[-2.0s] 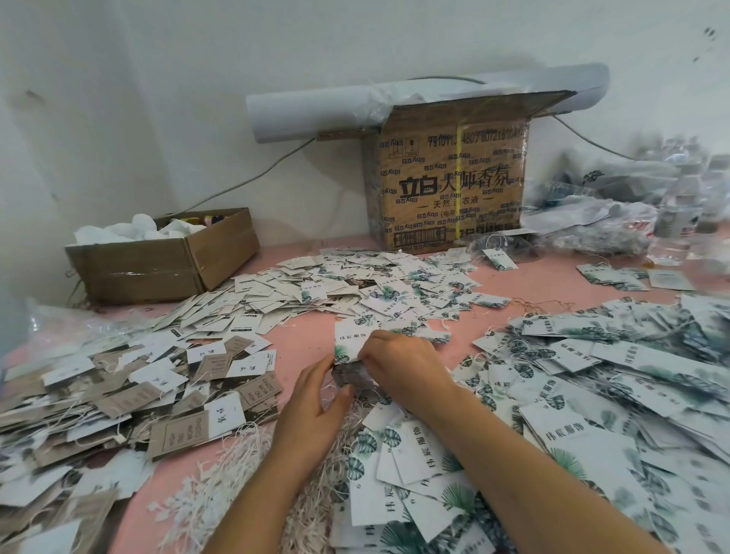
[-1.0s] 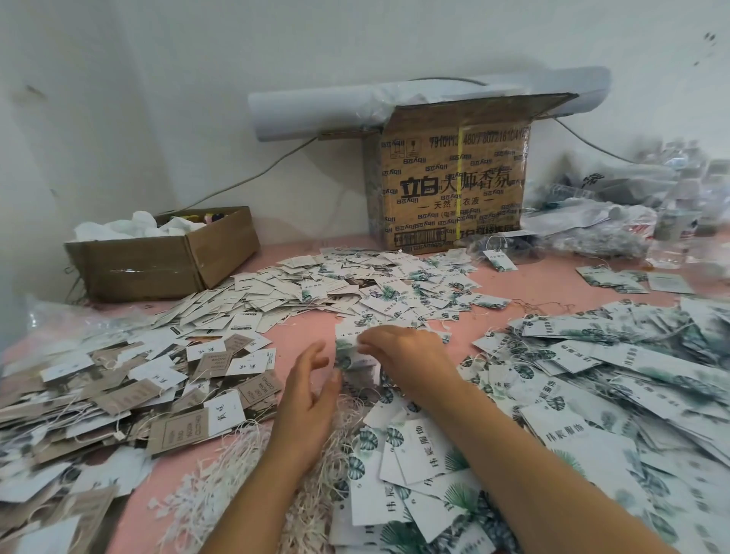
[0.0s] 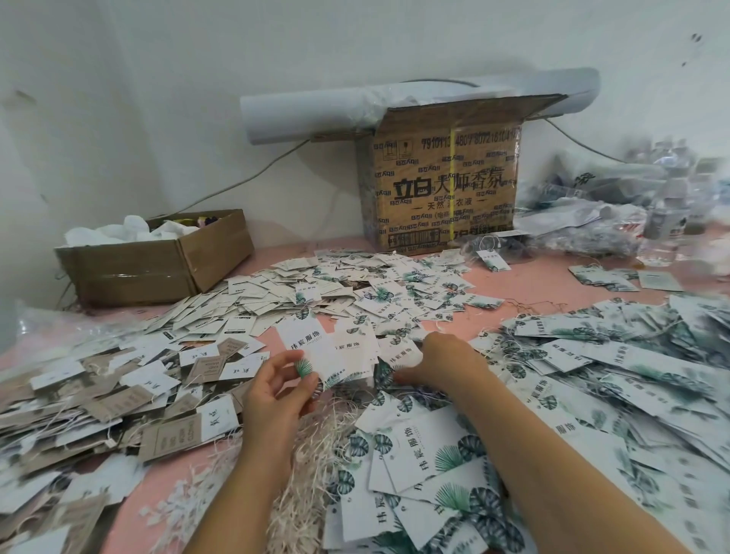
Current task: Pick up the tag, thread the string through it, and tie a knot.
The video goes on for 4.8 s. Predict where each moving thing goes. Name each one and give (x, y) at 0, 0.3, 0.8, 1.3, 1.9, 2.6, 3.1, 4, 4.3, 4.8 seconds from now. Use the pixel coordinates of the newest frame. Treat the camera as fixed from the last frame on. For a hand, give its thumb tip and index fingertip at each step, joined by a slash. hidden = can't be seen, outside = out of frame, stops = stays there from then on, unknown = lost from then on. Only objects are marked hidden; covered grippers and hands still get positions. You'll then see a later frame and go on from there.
white leaf-print tag: (310, 347) (307, 356) (322, 338) (307, 289) (282, 287) hidden hidden hidden hidden hidden
translucent leaf-print tag: (397, 356) (406, 349) (387, 297) (344, 306) (332, 328) (350, 356) (357, 357) (343, 335) (351, 334) (342, 330)
white tag string: hidden hidden hidden hidden (359, 267) hidden hidden (340, 271) (341, 268) (336, 266)
left hand: (315, 378)/(303, 353) (316, 379)/(282, 339) (323, 355)/(316, 334) (346, 340)/(347, 303) (308, 286)/(323, 285) (338, 315)/(358, 312) (346, 313)/(364, 314) (329, 290)/(347, 280) (337, 288)/(347, 265) (330, 284)/(335, 261)
right hand: (389, 373)/(428, 366) (416, 354)/(436, 352) (394, 291)/(412, 308) (348, 299)/(385, 319) (389, 276)/(359, 267) (357, 302)/(346, 297) (373, 289)/(353, 283) (339, 265)/(341, 268) stops

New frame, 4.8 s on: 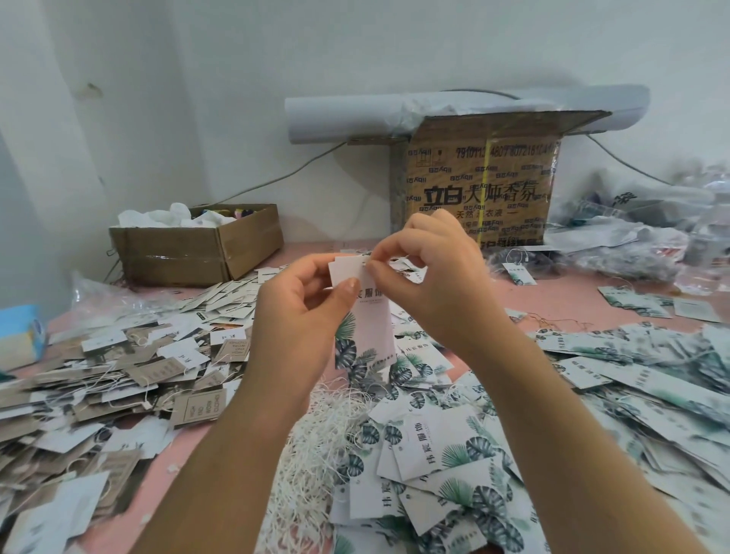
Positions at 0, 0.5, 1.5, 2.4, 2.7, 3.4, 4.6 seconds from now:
translucent leaf-print tag: (365, 321) (365, 323) (350, 324) (351, 360) (360, 375) (368, 403) (375, 412)
white tag string: (365, 262) (362, 268) (347, 275) (366, 297) (363, 298) (370, 314) (371, 325)
left hand: (358, 277)/(365, 256) (360, 281)/(370, 259) (337, 277)/(342, 270) (325, 277)/(327, 264) (356, 284)/(355, 270) (372, 287)/(365, 272) (380, 280)/(364, 273)
right hand: (368, 256)/(372, 260) (364, 263)/(367, 267) (345, 273)/(354, 281) (405, 268)/(405, 261) (370, 279)/(365, 274) (365, 284)/(360, 278) (361, 275)/(371, 287)

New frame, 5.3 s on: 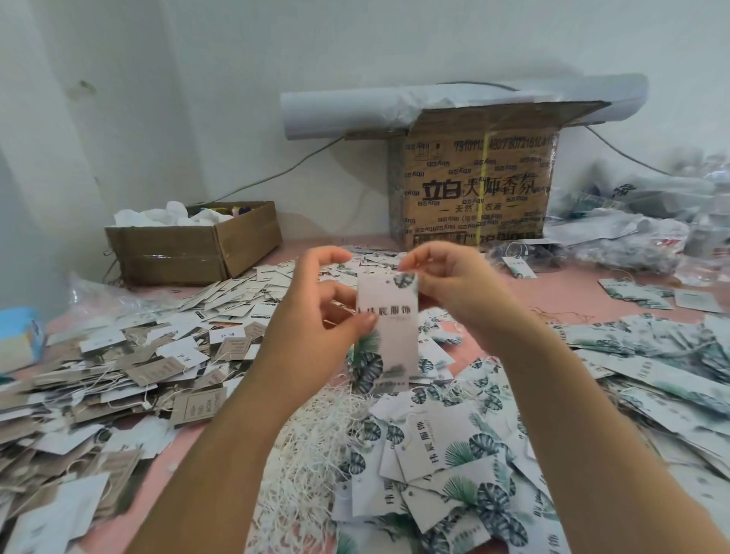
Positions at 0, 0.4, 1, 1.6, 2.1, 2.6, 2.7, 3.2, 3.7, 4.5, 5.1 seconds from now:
translucent leaf-print tag: (384, 329) (366, 313) (440, 400) (441, 416) (441, 416) (441, 416) (441, 416) (441, 416) (441, 416) hidden hidden
white tag string: hidden hidden (328, 380) (329, 377) (362, 343) (373, 320) (373, 320) (374, 323) (384, 372) (374, 355) hidden
left hand: (378, 313)/(362, 260) (349, 291)/(320, 252) (318, 384)/(315, 376) (322, 359)/(325, 366) (360, 328)/(363, 339) (360, 329)/(360, 341) (360, 330)/(360, 341) (335, 331)/(348, 334) (352, 344)/(364, 337) (375, 347)/(369, 343) (362, 349)/(369, 349)
right hand: (405, 279)/(397, 276) (380, 288)/(358, 299) (430, 357)/(424, 378) (413, 359)/(413, 370) (350, 345)/(350, 344) (382, 296)/(385, 304) (386, 295)/(387, 304) (404, 306)/(405, 309) (406, 384)/(424, 383) (367, 363)/(381, 359) (387, 337)/(425, 350)

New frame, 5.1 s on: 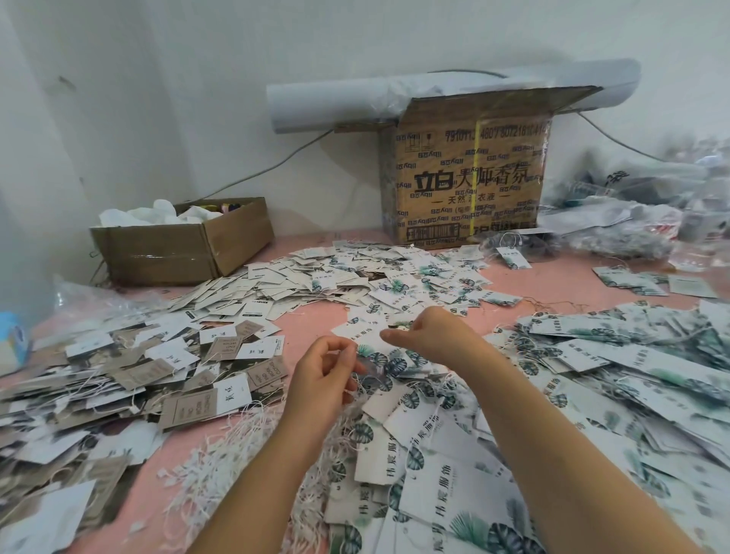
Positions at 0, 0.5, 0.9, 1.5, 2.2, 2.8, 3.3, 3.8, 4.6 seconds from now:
white tag string: hidden hidden hidden hidden hidden hidden (395, 290) (371, 306) (365, 291)
white leaf-print tag: (372, 338) (367, 337) (353, 342) (347, 343) (359, 355) (336, 340) hidden hidden hidden
translucent leaf-print tag: hidden hidden hidden (412, 344) (400, 302) (363, 354) (351, 342) (366, 336) (357, 346)
left hand: (353, 345)/(361, 345) (359, 352)/(370, 342) (365, 359)/(361, 344) (350, 357)/(349, 351) (354, 358)/(320, 319) (334, 339)/(326, 326) (340, 343)/(326, 329) (358, 331)/(357, 322) (335, 322)/(336, 333)
right hand: (379, 332)/(418, 345) (382, 346)/(405, 355) (394, 337)/(413, 353) (389, 355)/(432, 358) (420, 307)/(417, 320) (375, 347)/(391, 359) (393, 295)/(399, 290) (368, 305)/(372, 310) (368, 289)/(366, 294)

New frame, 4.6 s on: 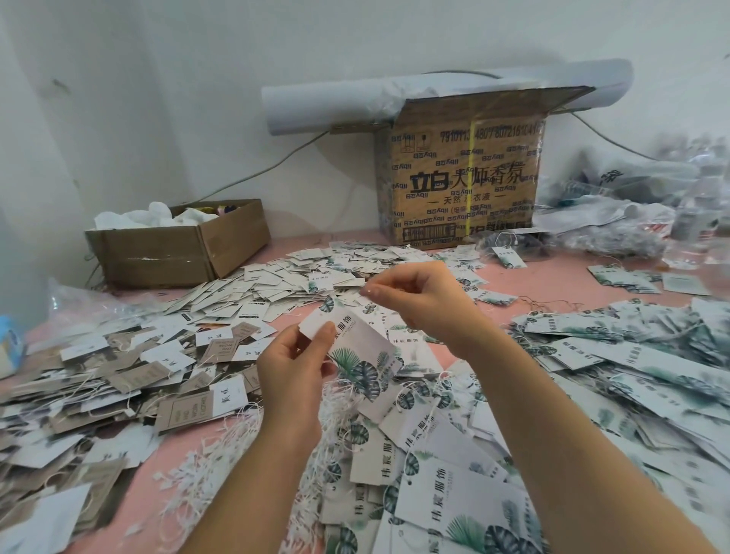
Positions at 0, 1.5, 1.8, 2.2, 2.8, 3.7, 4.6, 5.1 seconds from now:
white tag string: (359, 291) (349, 309) (347, 312) (353, 327) (362, 324) (348, 299) (339, 297) (339, 295)
translucent leaf-print tag: (352, 346) (365, 380) (361, 383) (362, 388) (365, 379) (357, 358) (355, 355) (352, 351)
left hand: (331, 323)/(331, 334) (357, 320)/(361, 314) (354, 317)/(359, 311) (353, 321)/(358, 323) (350, 323)/(354, 324) (339, 317)/(330, 292) (335, 306)/(330, 288) (333, 304)/(329, 285)
right hand: (363, 289)/(360, 294) (345, 301)/(341, 296) (346, 304)/(337, 301) (349, 327)/(349, 324) (361, 311)/(357, 319) (349, 300)/(350, 305) (338, 293)/(340, 298) (340, 290)/(343, 297)

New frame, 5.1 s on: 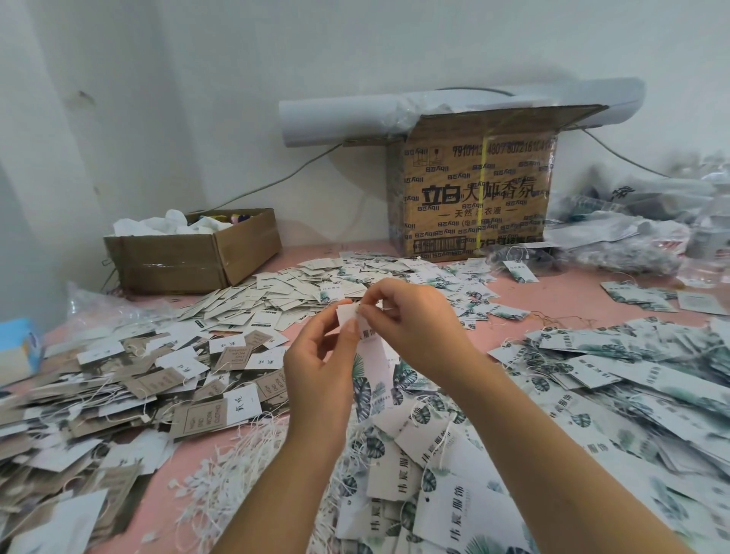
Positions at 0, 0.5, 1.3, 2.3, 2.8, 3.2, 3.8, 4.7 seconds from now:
white tag string: (357, 307) (349, 308) (346, 332) (349, 344) (353, 337) (370, 336) (374, 338) (379, 332)
translucent leaf-print tag: (370, 363) (369, 359) (364, 403) (361, 407) (365, 372) (384, 366) (398, 384) (396, 384)
left hand: (352, 316)/(348, 297) (340, 319)/(346, 299) (337, 316)/(336, 306) (355, 340)/(366, 349) (316, 308)/(317, 316) (322, 317)/(330, 311) (360, 323)/(366, 310) (367, 322)/(371, 317)
right hand: (359, 302)/(361, 309) (349, 308)/(351, 313) (338, 331)/(352, 342) (339, 355)/(348, 357) (395, 336)/(391, 339) (422, 317)/(413, 313) (369, 323)/(365, 322) (376, 312)/(366, 310)

